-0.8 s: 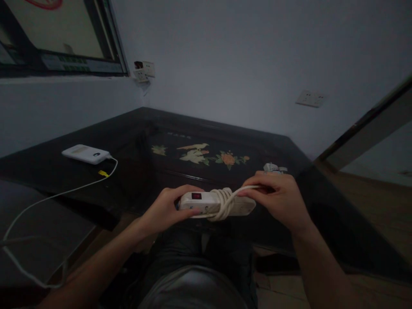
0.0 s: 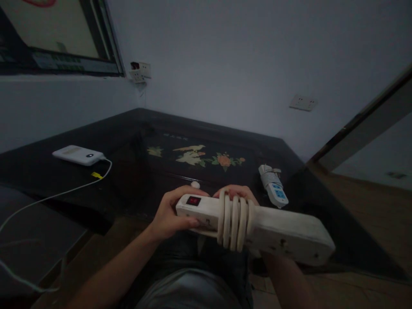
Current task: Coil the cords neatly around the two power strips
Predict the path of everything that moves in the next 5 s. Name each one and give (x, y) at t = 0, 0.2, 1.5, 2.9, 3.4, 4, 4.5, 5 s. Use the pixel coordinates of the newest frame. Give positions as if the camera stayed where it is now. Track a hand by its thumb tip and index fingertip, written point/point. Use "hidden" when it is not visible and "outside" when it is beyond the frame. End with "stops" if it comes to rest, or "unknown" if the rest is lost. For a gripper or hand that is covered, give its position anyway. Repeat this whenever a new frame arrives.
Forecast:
white power strip with red switch and cord: (239, 222) (226, 175) (211, 150) (236, 222) (237, 222) (251, 239) (238, 191) (230, 185)
left hand: (198, 224)/(203, 197) (196, 186)/(194, 169) (198, 162)/(193, 151) (219, 225)/(225, 209) (216, 220)/(220, 204) (220, 239)/(224, 213) (214, 195)/(212, 182) (214, 192)/(209, 183)

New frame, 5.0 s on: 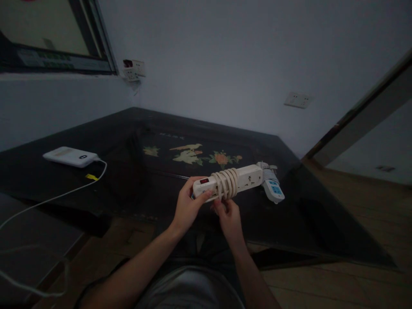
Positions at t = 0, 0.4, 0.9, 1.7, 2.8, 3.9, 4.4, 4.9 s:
white power strip with red switch and cord: (227, 183) (227, 181) (227, 184) (221, 184) (220, 186) (218, 185) (216, 192) (214, 194)
left hand: (212, 190)/(207, 181) (215, 199)/(205, 190) (216, 205)/(208, 184) (213, 202)/(206, 186) (213, 202)/(213, 195) (215, 207)/(211, 193) (217, 214)/(212, 194) (213, 208)/(210, 197)
right hand: (213, 199)/(213, 202) (224, 197)/(221, 206) (224, 202)/(221, 200) (218, 199)/(225, 204) (235, 214)/(246, 195) (226, 215)/(229, 195) (238, 217)/(238, 205) (227, 224)/(224, 208)

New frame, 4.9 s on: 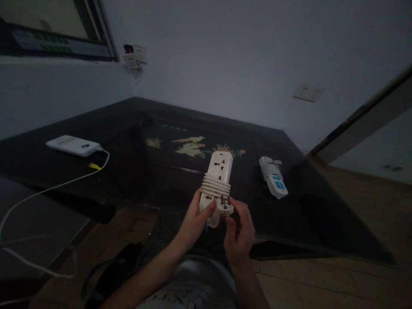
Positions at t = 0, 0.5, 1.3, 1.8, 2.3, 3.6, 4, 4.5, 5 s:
white power strip with red switch and cord: (216, 186) (222, 188) (223, 189) (222, 185) (223, 186) (231, 195) (223, 183) (216, 177) (217, 177)
left hand: (216, 200)/(213, 190) (221, 207)/(215, 188) (223, 207)/(217, 188) (220, 207)/(210, 181) (225, 211)/(213, 183) (209, 216)/(220, 194) (221, 203)/(216, 188) (217, 200)/(206, 180) (216, 201)/(206, 179)
right hand: (229, 216)/(227, 200) (234, 225)/(228, 206) (235, 220)/(230, 205) (232, 225)/(230, 207) (222, 225)/(230, 206) (255, 198)/(241, 187) (238, 221)/(244, 203) (222, 212)/(225, 195) (223, 213)/(227, 196)

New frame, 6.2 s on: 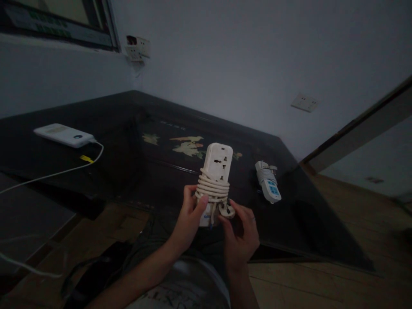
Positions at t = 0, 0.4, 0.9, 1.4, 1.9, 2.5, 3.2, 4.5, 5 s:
white power strip with red switch and cord: (214, 184) (213, 186) (215, 192) (216, 192) (217, 193) (217, 191) (217, 196) (224, 194) (223, 196)
left hand: (207, 194)/(202, 191) (211, 193)/(209, 182) (211, 193)/(211, 186) (207, 192)/(209, 183) (209, 194)/(210, 184) (219, 212)/(208, 177) (216, 209)/(208, 177) (219, 197)/(209, 173) (218, 203)/(216, 183)
right hand: (222, 215)/(229, 203) (221, 215)/(225, 202) (217, 219)/(218, 202) (218, 219)/(217, 203) (219, 220)/(217, 204) (219, 223)/(220, 207) (219, 224)/(216, 207) (222, 221)/(229, 217) (222, 225)/(224, 223)

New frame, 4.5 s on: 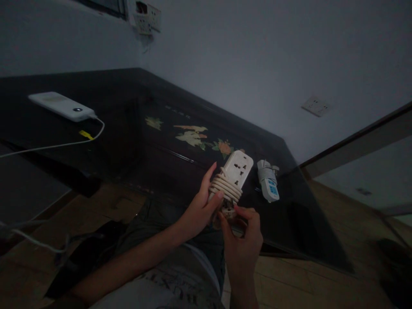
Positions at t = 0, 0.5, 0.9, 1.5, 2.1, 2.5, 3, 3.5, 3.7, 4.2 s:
white power strip with red switch and cord: (228, 187) (226, 189) (228, 193) (228, 192) (223, 191) (222, 191) (224, 193) (229, 198) (232, 197) (227, 191)
left hand: (223, 190)/(214, 165) (221, 196)/(219, 176) (219, 198)/(223, 182) (221, 202)/(223, 181) (216, 203)/(216, 179) (220, 206)/(215, 179) (222, 213)/(217, 181) (226, 215)/(222, 185) (229, 216)/(222, 184) (236, 230)/(218, 178)
right hand: (223, 214)/(231, 210) (222, 217)/(226, 215) (224, 220)/(222, 218) (227, 219)/(224, 218) (221, 219)/(219, 217) (222, 220)/(223, 214) (224, 224)/(228, 215) (231, 228)/(229, 216) (233, 230)/(236, 219) (228, 225)/(227, 215)

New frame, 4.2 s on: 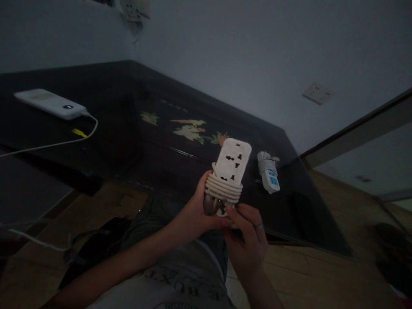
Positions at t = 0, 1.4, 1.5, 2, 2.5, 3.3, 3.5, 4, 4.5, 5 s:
white power strip with red switch and cord: (225, 184) (218, 182) (219, 184) (217, 187) (217, 189) (217, 192) (215, 192) (212, 189) stops
left hand: (234, 222)/(216, 171) (227, 212)/(212, 173) (226, 212)/(212, 175) (212, 190)/(208, 178) (213, 191)/(204, 174) (217, 192)/(217, 193) (215, 192)/(216, 193) (215, 191)/(213, 183) (214, 191)/(212, 177) (215, 193)/(207, 171)
right hand: (226, 217)/(225, 207) (224, 212)/(224, 200) (224, 212)/(224, 201) (222, 216)/(226, 203) (223, 216)/(230, 203) (235, 215)/(239, 201) (239, 214)/(240, 200) (228, 216)/(233, 201) (228, 217)/(229, 200) (228, 216)/(223, 198)

